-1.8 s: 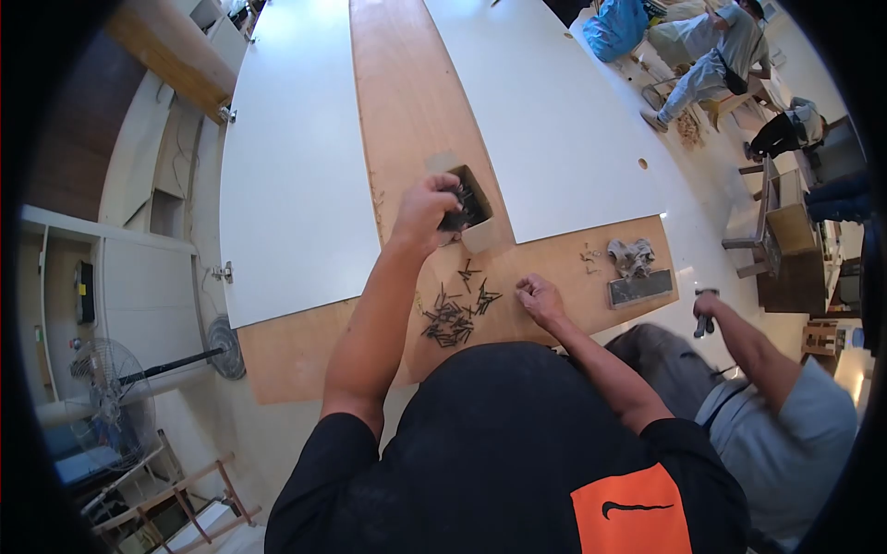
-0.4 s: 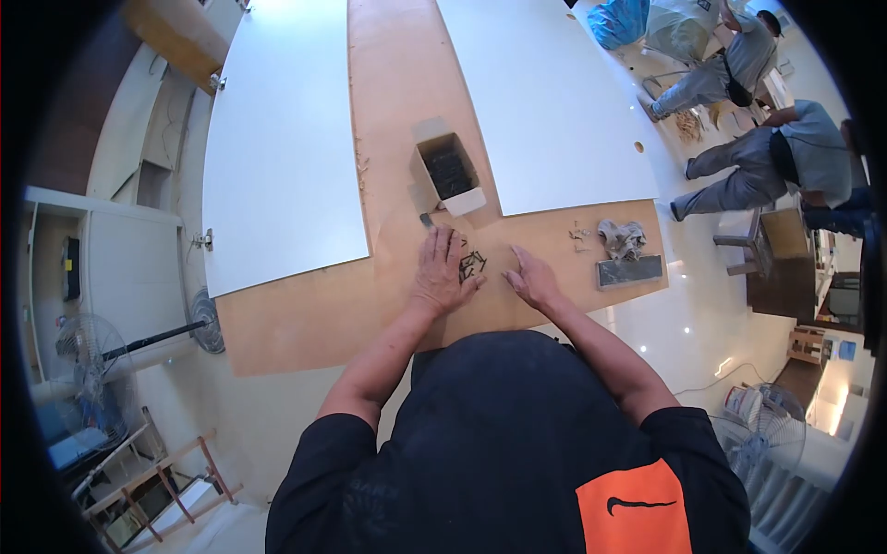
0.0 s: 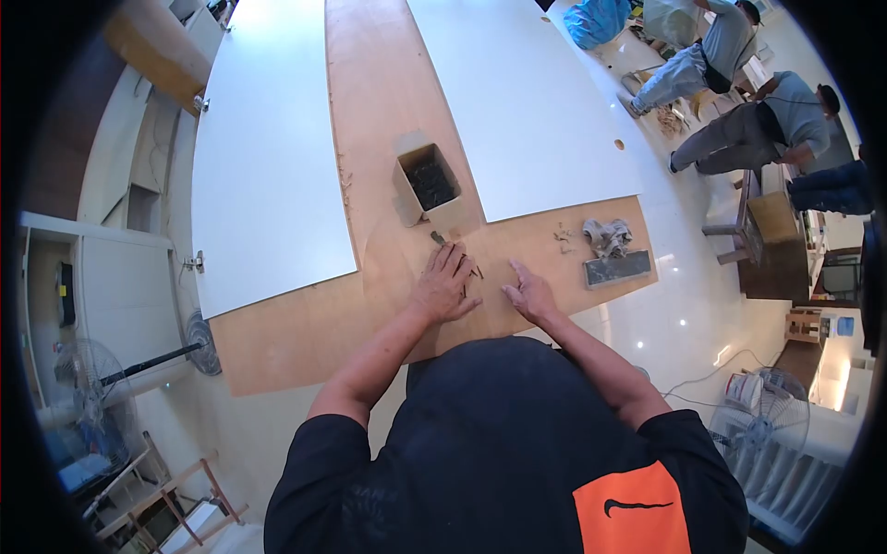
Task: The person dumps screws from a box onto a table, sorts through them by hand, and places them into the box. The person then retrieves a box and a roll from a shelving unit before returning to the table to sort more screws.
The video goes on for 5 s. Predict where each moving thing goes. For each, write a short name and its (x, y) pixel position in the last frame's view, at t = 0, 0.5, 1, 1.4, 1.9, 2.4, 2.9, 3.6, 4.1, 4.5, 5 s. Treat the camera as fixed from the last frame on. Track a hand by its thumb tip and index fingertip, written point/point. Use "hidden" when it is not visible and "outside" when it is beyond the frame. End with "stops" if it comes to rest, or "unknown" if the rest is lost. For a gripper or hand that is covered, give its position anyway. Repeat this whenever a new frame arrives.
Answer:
pile of black screws: (474, 271) (463, 274) (460, 281) (457, 287) (454, 294) (435, 292) (435, 292) (435, 292) (435, 292) (435, 292) (442, 289)
left hand: (477, 297)/(470, 257) (466, 292)/(465, 269) (456, 299)/(471, 284) (454, 298)/(461, 288) (445, 289)/(450, 283) (409, 263)/(414, 253) (422, 181)/(416, 170) (391, 259)/(390, 258) (383, 286)/(382, 286) (399, 286)/(397, 285) (445, 301)/(430, 280)
right hand: (506, 289)/(514, 261) (500, 290)/(502, 264) (494, 271)/(496, 259) (494, 263)/(499, 257) (499, 276)/(504, 275) (462, 220)/(469, 222) (492, 276)/(489, 258) (491, 277)/(494, 279) (506, 278)/(509, 278) (508, 275)/(514, 278) (519, 272)/(525, 274)

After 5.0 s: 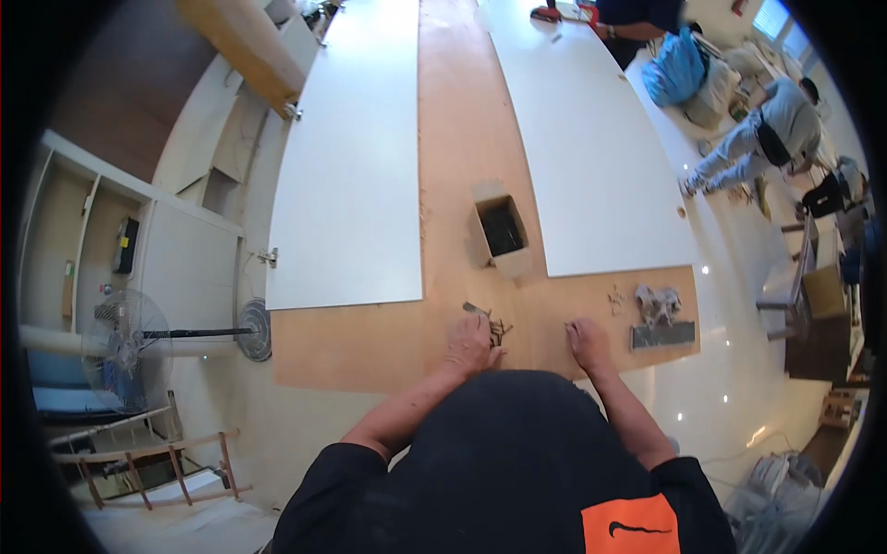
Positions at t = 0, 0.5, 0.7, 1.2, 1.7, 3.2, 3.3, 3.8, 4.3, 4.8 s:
left hand: (496, 342)/(487, 321) (484, 331)/(481, 328) (481, 331)/(479, 332) (473, 337)/(468, 330) (468, 317)/(461, 317) (485, 312)/(479, 312) (498, 300)/(491, 300) (472, 326)/(471, 325) (480, 326)/(479, 324) (498, 332)/(501, 324)
right hand: (569, 327)/(574, 329) (584, 332)/(587, 334) (582, 333)/(588, 335) (584, 345)/(585, 343) (577, 337)/(584, 342) (555, 290)/(534, 299) (558, 278)/(538, 283) (523, 322)/(522, 311) (519, 332)/(518, 327) (519, 339)/(516, 334)

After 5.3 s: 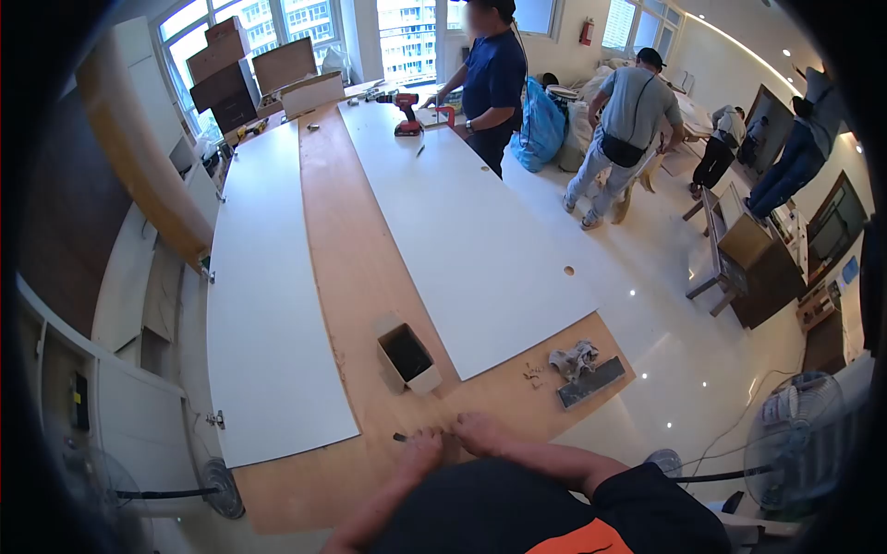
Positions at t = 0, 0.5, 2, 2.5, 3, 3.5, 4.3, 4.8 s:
left hand: (436, 443)/(436, 437) (431, 448)/(429, 446) (399, 433)/(391, 434) (418, 463)/(418, 459) (405, 444)/(400, 445) (389, 365)/(384, 365) (412, 463)/(411, 459) (408, 433)/(404, 430)
right hand: (464, 438)/(459, 432) (466, 438)/(462, 434) (463, 426)/(462, 419) (469, 432)/(470, 432) (424, 368)/(421, 356) (446, 445)/(441, 438) (423, 446)/(422, 443) (446, 436)/(444, 430)

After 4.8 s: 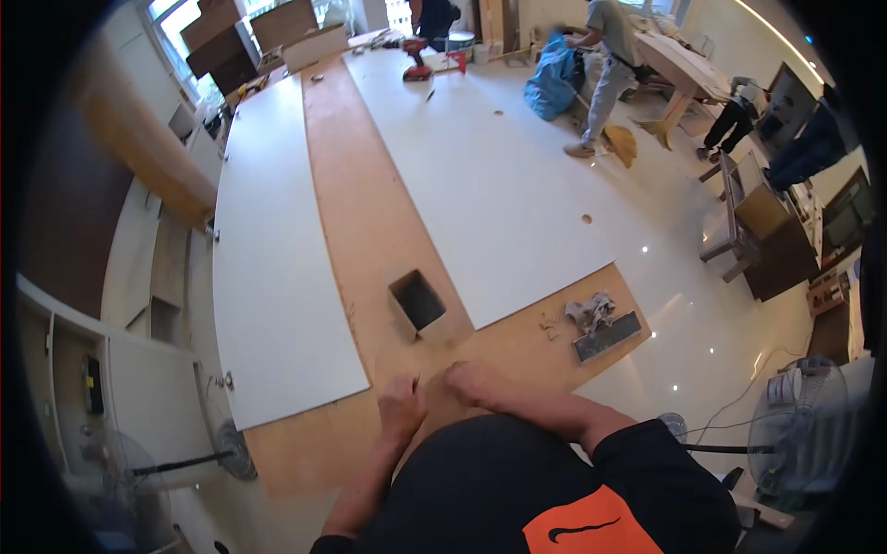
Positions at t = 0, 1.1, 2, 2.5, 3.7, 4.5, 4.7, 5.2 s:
left hand: (419, 387)/(415, 383) (424, 416)/(419, 414) (433, 472)/(425, 468) (440, 510)/(428, 507) (347, 553)/(347, 551) outside outside (201, 488)/(204, 487)
right hand: (458, 389)/(456, 383) (546, 333)/(553, 317) (542, 345)/(541, 328) (534, 355)/(535, 339) (441, 406)/(461, 398) (278, 463)/(281, 448) (278, 462)/(290, 453) (262, 437)/(277, 425)

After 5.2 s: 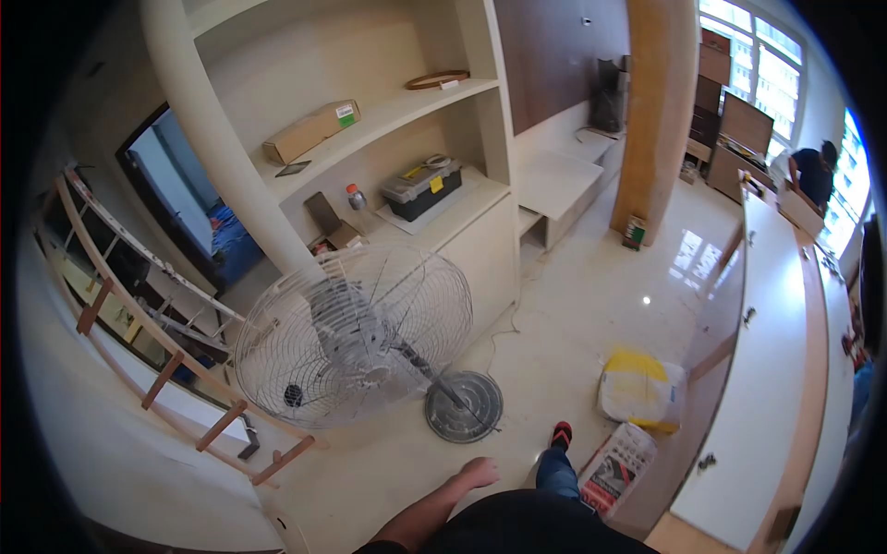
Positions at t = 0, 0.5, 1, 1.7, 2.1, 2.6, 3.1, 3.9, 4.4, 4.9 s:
left hand: (497, 477)/(494, 474) (583, 174)/(580, 175) (440, 78)/(439, 79) (416, 89)/(413, 90) (517, 107)/(518, 107) (566, 212)/(561, 214) (553, 218)/(550, 222) (564, 238)/(560, 243) (565, 266)/(556, 269) (589, 223)/(584, 224)
right hand: (651, 519)/(674, 524) (650, 369)/(669, 368) (626, 322)/(644, 321) (623, 301)/(638, 303) (597, 214)/(590, 225) (570, 215)/(563, 217) (604, 240)/(598, 242) (646, 226)/(642, 227) (667, 220)/(662, 223) (693, 201)/(689, 205)

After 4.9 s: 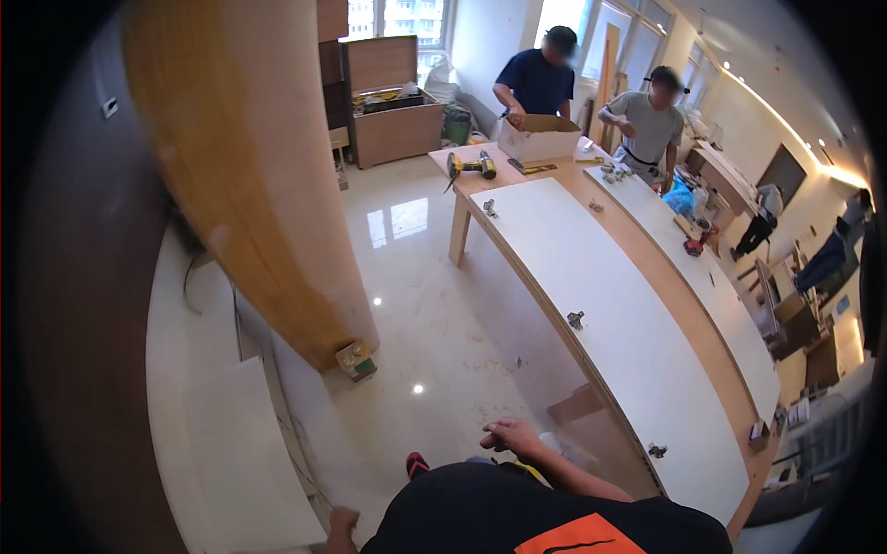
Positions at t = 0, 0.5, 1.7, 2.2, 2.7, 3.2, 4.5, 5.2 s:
red and grey sandpaper roll: hidden hidden (319, 239) (319, 239) (316, 237) (307, 234) (308, 226) (312, 177)
left hand: (358, 518)/(352, 518) (367, 393)/(360, 397) (352, 318)/(344, 321) (377, 304)/(373, 315) (371, 296)/(368, 307) (361, 324)/(358, 334) (364, 317)/(364, 326) (365, 311)/(365, 322)
right hand: (491, 426)/(485, 433) (496, 333)/(488, 336) (415, 194)/(412, 201) (400, 189)/(399, 198) (332, 213)/(333, 217) (314, 218)/(317, 214) (328, 213)/(332, 216) (334, 170)/(334, 175)

